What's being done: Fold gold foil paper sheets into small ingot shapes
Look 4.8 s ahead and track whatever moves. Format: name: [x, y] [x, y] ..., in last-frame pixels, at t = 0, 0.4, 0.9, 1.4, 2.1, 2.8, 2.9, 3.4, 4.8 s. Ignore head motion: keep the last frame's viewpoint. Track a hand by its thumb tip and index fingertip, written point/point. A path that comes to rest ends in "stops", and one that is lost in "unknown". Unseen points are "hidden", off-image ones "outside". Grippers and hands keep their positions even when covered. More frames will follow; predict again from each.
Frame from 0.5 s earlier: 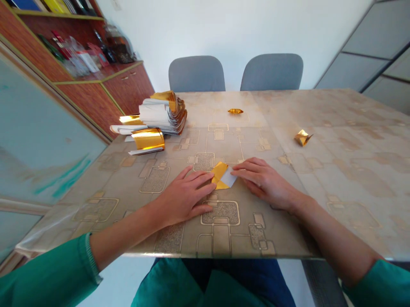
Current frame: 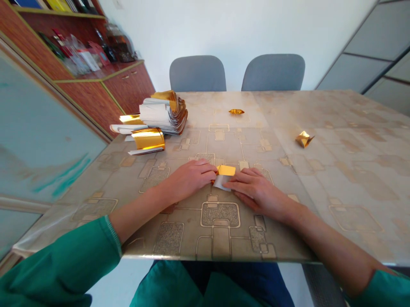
left hand: [213, 180]/[215, 181] [217, 181]/[221, 181] [223, 189]/[221, 182] [223, 189]/[222, 185] [224, 187]/[219, 187] [223, 186]/[220, 184] [223, 186]/[221, 184] [224, 185]/[229, 184] [216, 211]/[228, 188]
right hand: [236, 190]/[223, 186] [234, 187]/[227, 186] [234, 191]/[227, 185] [231, 189]/[228, 186] [232, 186]/[235, 189] [230, 183]/[234, 185] [231, 183]/[233, 184] [230, 183]/[231, 186] [239, 192]/[231, 195]

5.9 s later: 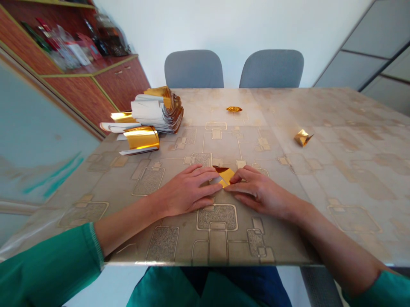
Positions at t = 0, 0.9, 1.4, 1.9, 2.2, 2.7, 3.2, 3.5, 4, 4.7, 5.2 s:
left hand: [214, 201]/[222, 188] [216, 201]/[221, 191] [214, 199]/[223, 193] [220, 193]/[216, 194] [229, 199]/[221, 193] [227, 194]/[221, 194] [213, 201]/[219, 197] [213, 202]/[220, 197] [212, 204]/[221, 197] [213, 207]/[224, 197] [214, 208]/[225, 196]
right hand: [235, 197]/[227, 197] [230, 187]/[222, 183] [234, 194]/[227, 193] [231, 197]/[225, 193] [231, 191]/[225, 190] [231, 191]/[228, 192] [230, 190]/[225, 191] [228, 187]/[229, 188] [226, 187]/[230, 187] [226, 186]/[230, 186] [229, 187]/[230, 189]

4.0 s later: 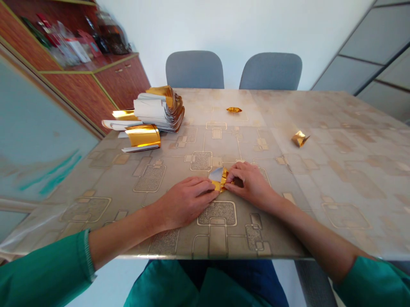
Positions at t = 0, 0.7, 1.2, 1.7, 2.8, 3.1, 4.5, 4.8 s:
left hand: [212, 200]/[220, 194] [213, 204]/[223, 194] [214, 205]/[225, 193] [214, 205]/[225, 193] [226, 192]/[222, 194] [223, 190]/[223, 176] stops
right hand: [226, 184]/[229, 184] [225, 184]/[230, 183] [229, 184]/[229, 187] [229, 193]/[230, 196] [228, 181]/[230, 183] [227, 182]/[228, 181] [233, 180]/[223, 174] [227, 192]/[226, 193]

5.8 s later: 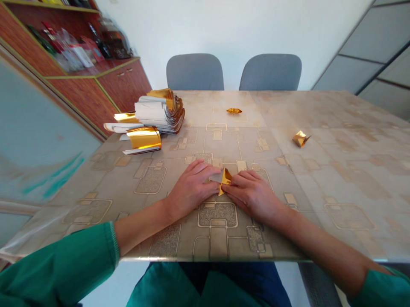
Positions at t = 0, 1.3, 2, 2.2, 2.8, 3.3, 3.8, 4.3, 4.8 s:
left hand: [220, 187]/[218, 189] [215, 210]/[219, 191] [223, 205]/[225, 192] [223, 210]/[227, 193] [218, 207]/[222, 195] [220, 204]/[227, 189] [215, 198]/[221, 186] [216, 200]/[226, 190] [222, 189]/[225, 187]
right hand: [226, 192]/[224, 191] [238, 187]/[237, 192] [227, 191]/[228, 191] [229, 190]/[228, 190] [240, 179]/[236, 182] [234, 186]/[232, 187] [233, 188]/[229, 189] [231, 184]/[228, 187] [234, 185]/[227, 186]

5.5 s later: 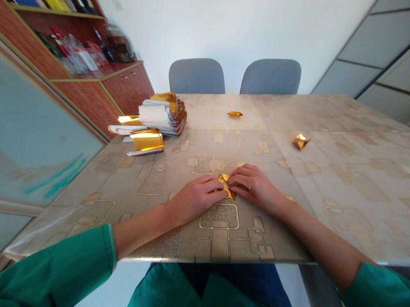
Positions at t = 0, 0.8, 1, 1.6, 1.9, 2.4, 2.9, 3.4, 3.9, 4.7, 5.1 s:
left hand: [223, 198]/[228, 195] [223, 194]/[223, 194] [225, 193]/[223, 194] [223, 196]/[224, 200] [222, 192]/[225, 193] [225, 188]/[225, 187] [226, 189]/[226, 192] [227, 195]/[229, 194] [228, 189]/[224, 192] [224, 184]/[226, 186] [227, 187]/[228, 189]
right hand: [229, 188]/[228, 188] [231, 189]/[228, 190] [233, 185]/[229, 190] [234, 191]/[232, 199] [235, 199]/[233, 193] [236, 193]/[233, 187] [236, 192]/[236, 187] [236, 194]/[239, 195] [231, 193]/[231, 195] [233, 187]/[236, 191] [232, 186]/[236, 192]

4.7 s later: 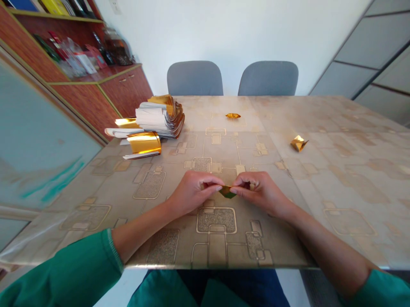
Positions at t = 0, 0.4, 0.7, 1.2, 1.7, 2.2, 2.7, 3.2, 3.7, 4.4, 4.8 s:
left hand: [222, 187]/[224, 189] [224, 191]/[226, 193] [221, 187]/[221, 191] [217, 181]/[219, 184] [219, 184]/[221, 187] [220, 193]/[223, 192] [223, 211]/[224, 197] [219, 204]/[222, 198] [214, 198]/[227, 194] [211, 202]/[222, 197] [212, 205]/[222, 198]
right hand: [231, 190]/[234, 194] [230, 189]/[233, 195] [231, 188]/[232, 195] [235, 182]/[234, 191] [231, 184]/[234, 192] [235, 192]/[233, 192] [231, 189]/[235, 193] [233, 190]/[233, 191] stops

